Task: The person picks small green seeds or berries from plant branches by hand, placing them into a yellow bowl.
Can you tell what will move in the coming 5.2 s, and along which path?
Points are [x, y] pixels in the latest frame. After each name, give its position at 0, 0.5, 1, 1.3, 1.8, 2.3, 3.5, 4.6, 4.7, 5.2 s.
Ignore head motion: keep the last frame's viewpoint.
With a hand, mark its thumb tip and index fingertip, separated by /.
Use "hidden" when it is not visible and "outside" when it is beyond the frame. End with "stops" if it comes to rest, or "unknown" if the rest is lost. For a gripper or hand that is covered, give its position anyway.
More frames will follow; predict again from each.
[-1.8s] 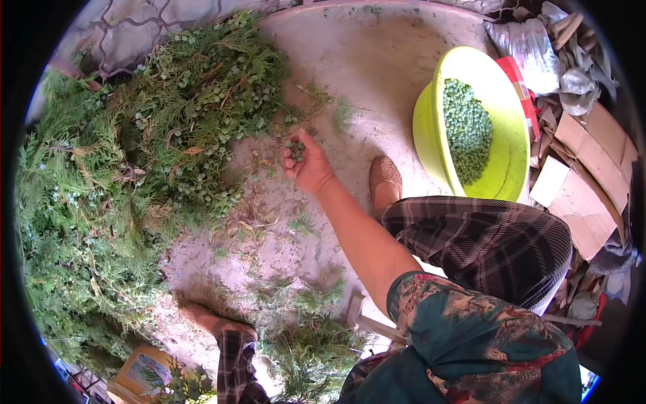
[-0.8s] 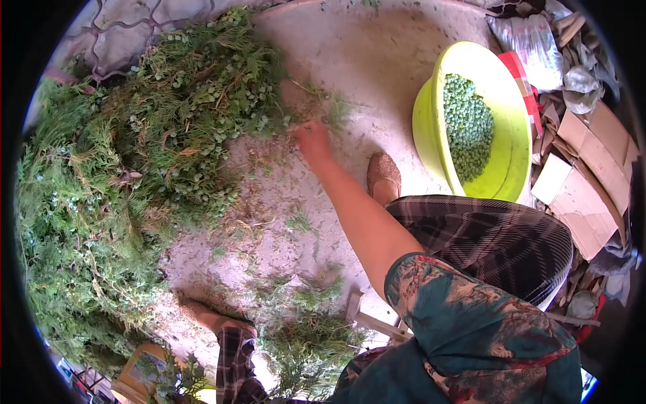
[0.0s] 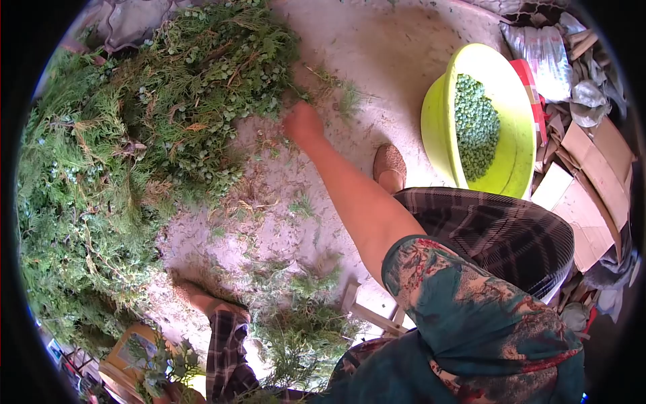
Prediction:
green cypress branch with berries: [170, 368] [249, 372] outside outside [270, 373] [271, 339] [266, 348] outside outside [231, 392]
handful of green berries: hidden [202, 248] [211, 401] [254, 403] hidden hidden hidden hidden hidden hidden
left hand: [169, 397]/[153, 376] [237, 394]/[225, 383] outside/[192, 403] outside [246, 385]/[231, 362] [250, 362]/[238, 332] [240, 369]/[232, 341] outside outside outside/[199, 384]
right hand: [288, 119]/[292, 117] [193, 213]/[203, 226] outside outside [469, 108]/[460, 111] [325, 122]/[323, 116] [267, 142]/[268, 136] outside outside [305, 134]/[310, 139]

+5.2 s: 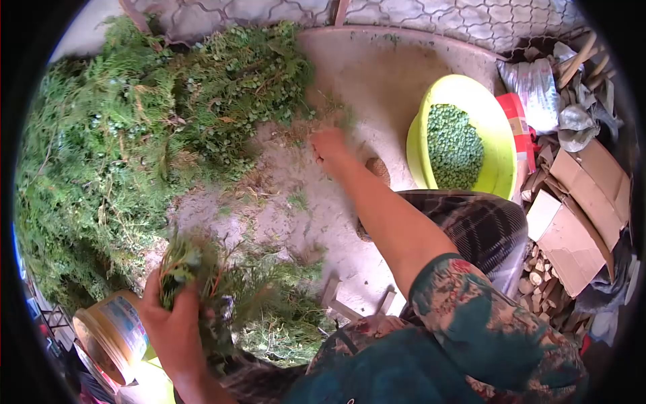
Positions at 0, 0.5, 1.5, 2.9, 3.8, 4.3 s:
green cypress branch with berries: [207, 278] [198, 276] [225, 327] [226, 368] [221, 398] [230, 360]
handful of green berries: hidden hidden [207, 270] hidden [240, 289] hidden
left hand: [191, 284]/[184, 264] [176, 268]/[166, 261] [141, 299]/[139, 268] [129, 295]/[153, 281] [137, 336]/[136, 291] [193, 297]/[179, 272]
right hand: [309, 140]/[312, 145] [298, 140]/[298, 139] [162, 225]/[181, 257] [184, 314]/[220, 309] [187, 228]/[207, 279] [202, 306]/[193, 284]

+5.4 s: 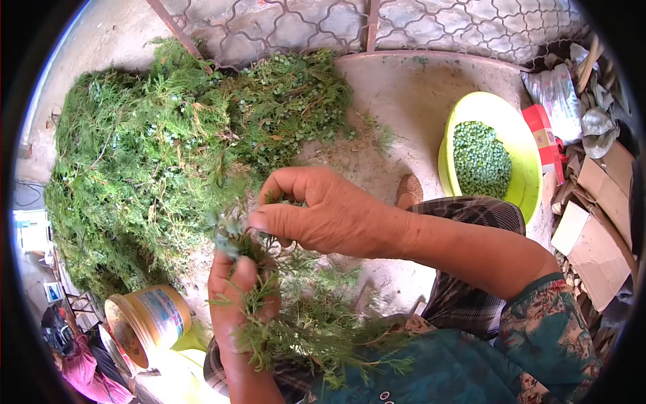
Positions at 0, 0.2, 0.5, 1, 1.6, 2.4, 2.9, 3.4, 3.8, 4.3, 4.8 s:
green cypress branch with berries: [283, 313] [278, 323] [269, 332] [283, 316] [305, 299] [301, 287] [291, 320] [308, 330] [322, 322] [315, 323] [311, 323]
handful of green berries: hidden hidden hidden hidden [295, 229] [295, 227] [513, 112] hidden hidden hidden hidden
handful of green berries: hidden hidden hidden hidden hidden hidden hidden hidden [319, 214] [342, 207] [374, 197]
left hand: [246, 251]/[244, 238] [245, 253]/[249, 238] [211, 261]/[222, 254] [229, 252]/[238, 249] [241, 248]/[249, 248] [253, 256]/[253, 255] [243, 262]/[250, 270] [272, 260]/[282, 265] [297, 262]/[299, 272] [279, 265]/[283, 272] [278, 267]/[284, 274]
right hand: [254, 224]/[262, 219] [270, 212]/[279, 217] [344, 122]/[335, 121] [282, 233]/[288, 237] [270, 257]/[274, 231] [270, 257]/[272, 241] [505, 124]/[511, 96] [317, 261]/[301, 248] [331, 209]/[315, 198] [309, 273]/[311, 256] [372, 189]/[359, 186]

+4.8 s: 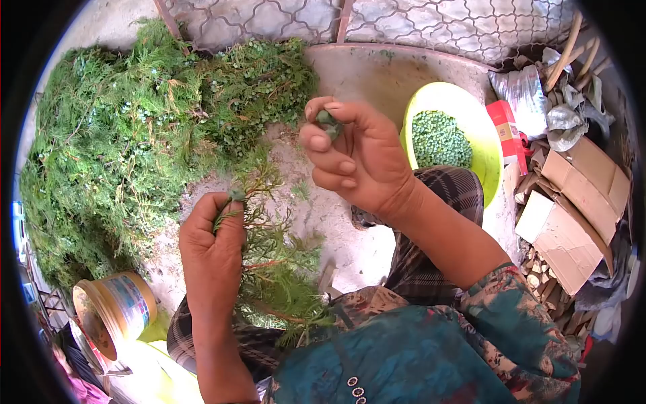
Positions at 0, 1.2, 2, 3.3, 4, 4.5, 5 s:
green cypress branch with berries: [271, 265] [160, 324] hidden hidden hidden hidden hidden
green cypress branch with berries: hidden hidden hidden hidden hidden [302, 76] [283, 106]
handful of green berries: [328, 124] [413, 79] [402, 75] hidden hidden [332, 117] hidden
left hand: [239, 203]/[244, 212] [147, 313]/[151, 310] [200, 325]/[197, 320] [299, 118]/[302, 104] [281, 68]/[278, 59] [281, 75]/[284, 69] [270, 118]/[262, 110]
right hand: [326, 118]/[315, 114] [419, 81]/[402, 77] [416, 58]/[395, 65] [318, 119]/[318, 118] [324, 119]/[323, 124] [328, 104]/[326, 110] [333, 98]/[329, 102]

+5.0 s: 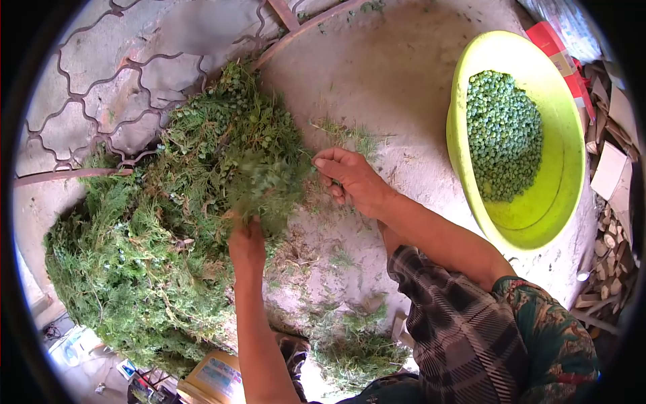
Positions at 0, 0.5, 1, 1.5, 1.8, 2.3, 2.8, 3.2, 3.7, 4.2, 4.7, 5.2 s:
green cypress branch with berries: [262, 187] [282, 209] [271, 224] [289, 227] [289, 238] [298, 244] [302, 240] [297, 246] [283, 290] outside outside outside
small cypress sprig: hidden hidden hidden hidden [302, 160] [326, 132] stops
left hand: [253, 221]/[240, 206] [272, 239]/[261, 225] [266, 235]/[261, 225] [275, 234]/[276, 226] [277, 243]/[280, 239] [279, 249]/[284, 247] [285, 244]/[290, 240] [289, 249]/[295, 252] [275, 297]/[281, 295] outside outside outside
right hand: [320, 162]/[317, 164] [503, 101]/[509, 84] [356, 208]/[354, 204] [355, 200]/[350, 198] [316, 169]/[313, 161] [350, 155]/[349, 166] [325, 177]/[327, 181] [292, 233]/[295, 216] [321, 168]/[312, 181] outside outside outside

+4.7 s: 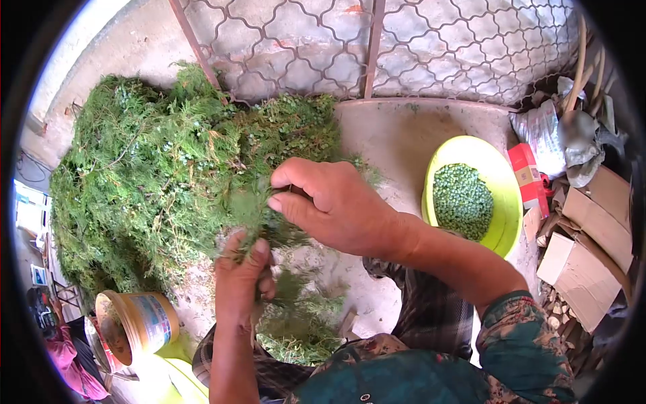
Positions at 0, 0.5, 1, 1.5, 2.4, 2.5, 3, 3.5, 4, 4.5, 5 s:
green cypress branch with berries: [257, 222] [275, 233] [293, 236] [298, 242] [285, 250] [279, 243] [282, 236] [290, 242] [287, 241] [295, 239] [263, 238]
left hand: [262, 245]/[261, 238] [256, 260]/[256, 262] [277, 256]/[277, 257] [274, 266]/[269, 260] [270, 269]/[268, 264] [265, 267]/[259, 260] [266, 258]/[264, 254] [265, 260]/[265, 251] [266, 249]/[265, 245] [283, 248]/[273, 241] [245, 228]/[235, 222]
right hand: [279, 203]/[286, 189] [328, 203]/[328, 205] [303, 216]/[303, 205] [322, 187]/[319, 215] [391, 138]/[382, 147] [455, 115]/[453, 125] [391, 165]/[390, 156] [425, 146]/[424, 140] [417, 232]/[419, 219] [418, 219]/[420, 216] [381, 152]/[376, 164]

